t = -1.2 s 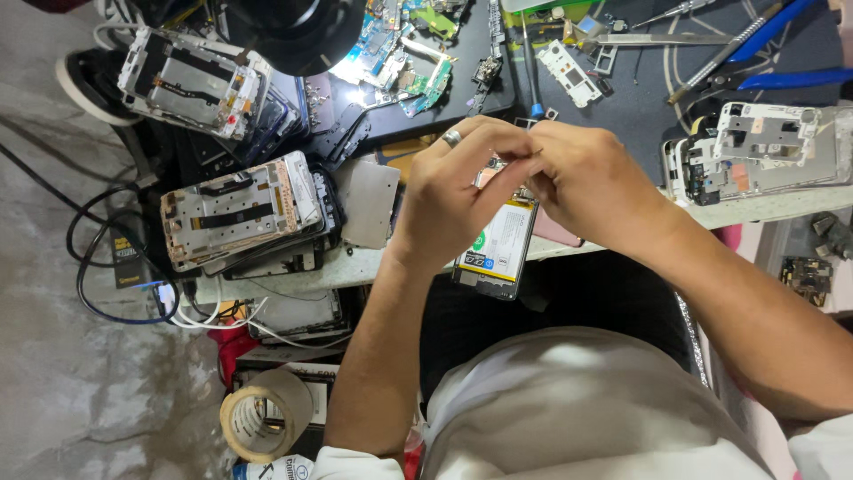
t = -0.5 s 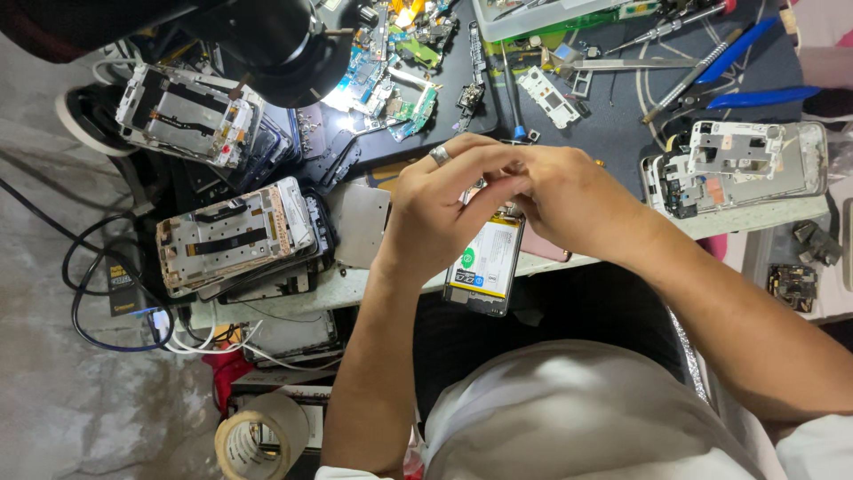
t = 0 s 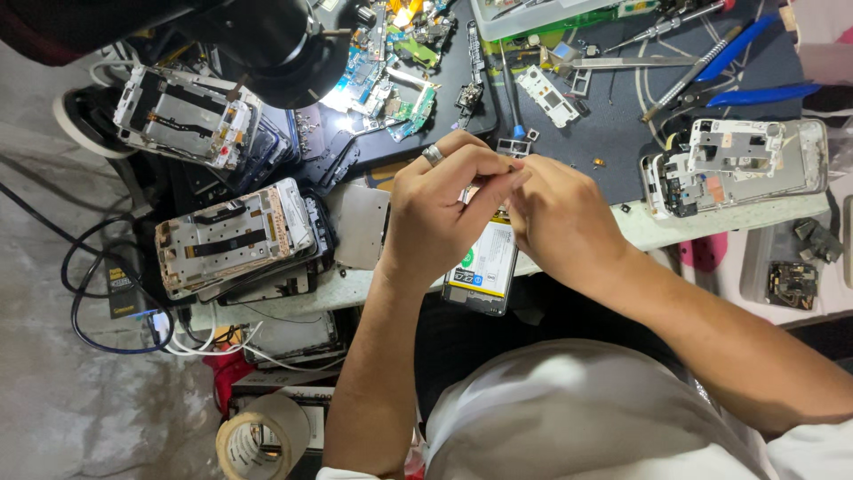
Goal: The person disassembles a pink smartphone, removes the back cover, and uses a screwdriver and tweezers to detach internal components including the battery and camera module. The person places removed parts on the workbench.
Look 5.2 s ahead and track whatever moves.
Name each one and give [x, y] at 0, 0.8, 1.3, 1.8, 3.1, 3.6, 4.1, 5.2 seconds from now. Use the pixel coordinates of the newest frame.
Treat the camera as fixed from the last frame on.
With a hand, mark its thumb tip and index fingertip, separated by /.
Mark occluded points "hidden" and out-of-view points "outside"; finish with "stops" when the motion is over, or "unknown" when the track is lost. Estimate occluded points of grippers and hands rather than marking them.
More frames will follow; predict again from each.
opened smartphone with exposed battery: [486, 249] [486, 249] [486, 249] [486, 249] [487, 253] [484, 253] [482, 253] [474, 221]
metal tweezers: hidden hidden hidden hidden [570, 154] [497, 188] [477, 207] [553, 152]
left hand: [520, 175]/[505, 173] [519, 176]/[507, 168] [524, 175]/[504, 178] [524, 178]/[517, 162] [493, 229]/[484, 207] [494, 241]/[480, 214] [495, 241]/[479, 209] [499, 248]/[438, 183]
right hand: [508, 199]/[513, 186] [507, 193]/[506, 187] [512, 202]/[516, 196] [509, 200]/[502, 183] [522, 182]/[519, 180] [508, 197]/[507, 181] [505, 206]/[498, 196] [570, 165]/[565, 152]

